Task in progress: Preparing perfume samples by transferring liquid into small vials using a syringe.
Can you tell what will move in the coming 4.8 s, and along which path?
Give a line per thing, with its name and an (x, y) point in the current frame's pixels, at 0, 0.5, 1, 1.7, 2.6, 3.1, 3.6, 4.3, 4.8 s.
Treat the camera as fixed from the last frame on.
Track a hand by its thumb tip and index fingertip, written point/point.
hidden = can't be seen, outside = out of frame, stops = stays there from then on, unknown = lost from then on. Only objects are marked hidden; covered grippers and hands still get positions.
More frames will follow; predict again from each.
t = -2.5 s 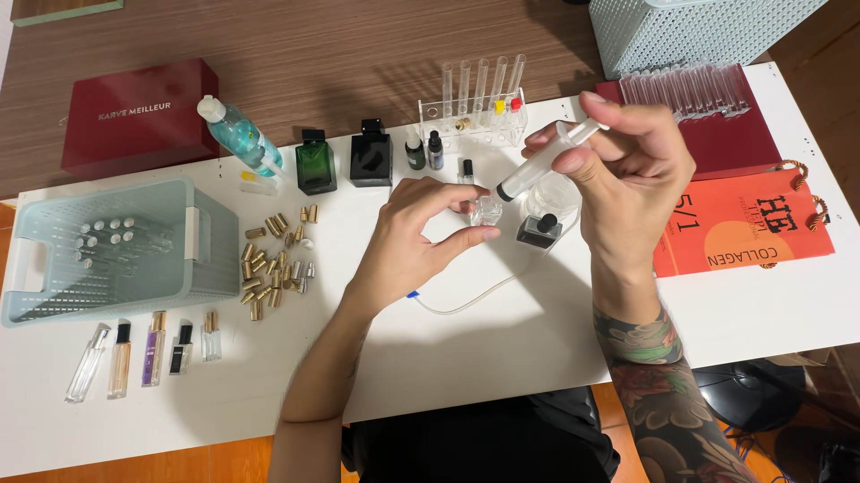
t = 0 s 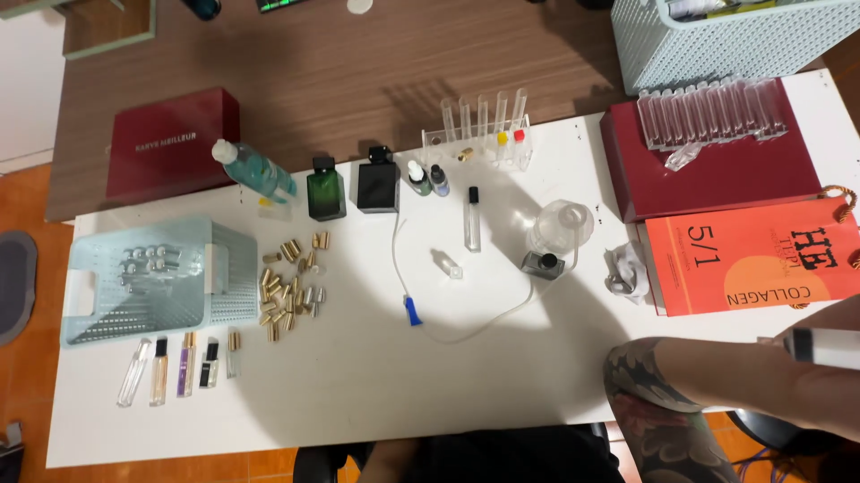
clear plastic syringe: hidden hidden hidden (715, 331) (464, 325) (447, 338) stops
thin clear tube with blue connector: (411, 311) (411, 311) (411, 311) (405, 345) (391, 347) (406, 338) (410, 330) (407, 327) (427, 316)
left hand: (452, 482)/(456, 456) outside (369, 438)/(376, 424) (402, 266)/(395, 265) (360, 352)/(358, 340) (386, 344)/(378, 329) (392, 331)/(383, 318) (386, 320)/(379, 320) (373, 316)/(381, 324)

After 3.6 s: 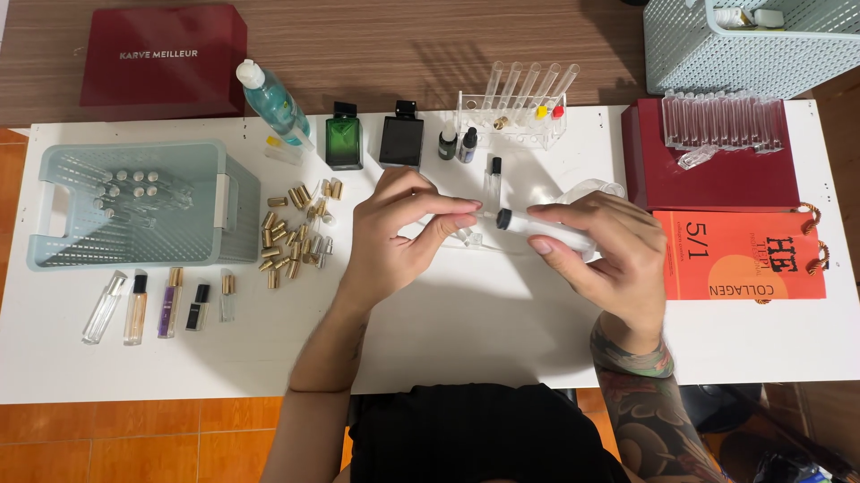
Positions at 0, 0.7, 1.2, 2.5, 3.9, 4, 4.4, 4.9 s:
clear plastic syringe: (544, 229) (536, 236) (534, 233) (597, 266) (490, 278) (491, 278) (487, 291) (488, 293)
thin clear tube with blue connector: (454, 237) (450, 235) (474, 225) (435, 255) (413, 231) (414, 227) (416, 218) (408, 216)
left hand: (473, 221)/(474, 202) (462, 210)/(466, 205) (445, 206)/(466, 211) (474, 262)/(484, 267) (472, 278)/(505, 272) (475, 278)/(508, 262) (462, 281)/(496, 284) (459, 274)/(488, 286)
right hand: (527, 239)/(542, 214) (518, 246)/(529, 220) (517, 245)/(530, 220) (590, 266)/(590, 251) (519, 303)/(518, 307) (518, 305)/(516, 313) (510, 321)/(508, 316) (503, 325)/(502, 316)

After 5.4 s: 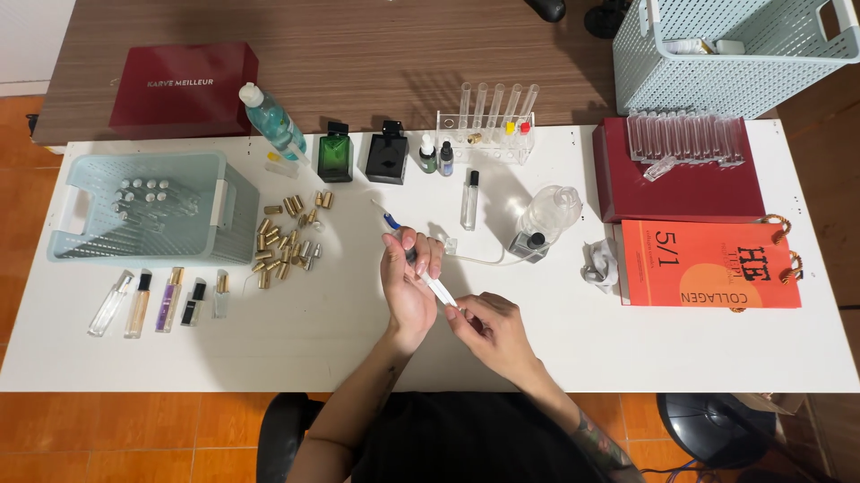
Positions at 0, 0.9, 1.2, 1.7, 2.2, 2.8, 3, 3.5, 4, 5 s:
clear plastic syringe: (423, 272) (429, 261) (448, 248) (424, 243) (652, 241) (621, 229) (612, 236) (585, 223) (574, 225) (547, 253)
thin clear tube with blue connector: (391, 221) (384, 202) (392, 206) (416, 252) (447, 311) (435, 308) (428, 302) (424, 305) (427, 305) (422, 298)
left hand: (382, 236)/(410, 253) (378, 208)/(407, 225) (389, 200)/(428, 206) (371, 195)/(413, 191) (456, 302)/(479, 277) (479, 246)/(484, 235) (477, 249)/(482, 237) (481, 247)/(478, 238) (479, 244)/(479, 235) (427, 222)/(441, 228)
right hand: (449, 313)/(454, 311) (462, 313)/(466, 313) (489, 317)/(506, 308) (463, 319)/(457, 254) (667, 249)/(641, 238) (706, 260)/(604, 259) (745, 257)/(603, 268) (698, 203)/(601, 252) (666, 199)/(597, 253) (542, 292)/(530, 264)

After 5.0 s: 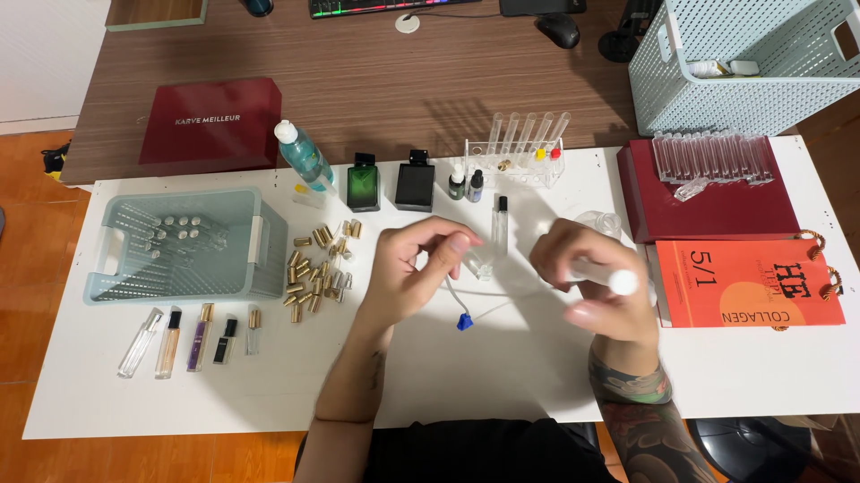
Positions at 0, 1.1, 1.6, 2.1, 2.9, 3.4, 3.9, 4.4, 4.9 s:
clear plastic syringe: (594, 272) (509, 304) (509, 317) (508, 316) (512, 318) (525, 306) (549, 296) (632, 270) (740, 207)
small clear uncapped glass vial: (482, 270) (482, 270) (482, 270) (482, 270) (482, 270) (482, 270) (482, 270) (482, 270) (469, 253)
thin clear tube with blue connector: (464, 321) (469, 283) (472, 296) (478, 305) (492, 318) (468, 286) (435, 265) (431, 260) (435, 283)
left hand: (465, 244)/(477, 248) (459, 284)/(469, 270) (463, 294)/(467, 284) (469, 304)/(474, 294) (489, 317)/(492, 311) (463, 288)/(468, 286) (432, 253)/(440, 248) (431, 258)/(427, 241) (467, 271)/(462, 245)
right hand: (595, 314)/(573, 282) (491, 306)/(488, 298) (480, 326)/(479, 296) (482, 323)/(479, 303) (486, 329)/(496, 315) (509, 324)/(500, 298) (541, 303)/(524, 288) (630, 274)/(610, 267) (749, 193)/(749, 197)

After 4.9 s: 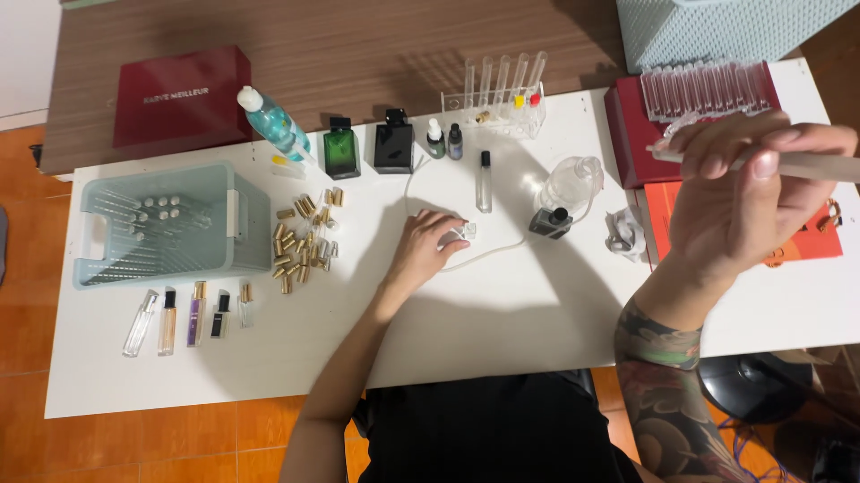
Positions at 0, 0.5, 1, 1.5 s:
clear plastic syringe: (759, 162) (746, 122) (713, 120) (680, 116)
small clear uncapped glass vial: (466, 231) (474, 223) (484, 181) (501, 186)
left hand: (469, 247)/(463, 221) (478, 233)/(468, 217) (479, 207)/(468, 179) (473, 215)/(463, 186)
right hand: (770, 146)/(771, 150) (810, 127)/(735, 139) (821, 111)/(724, 169) (760, 72)/(694, 135)

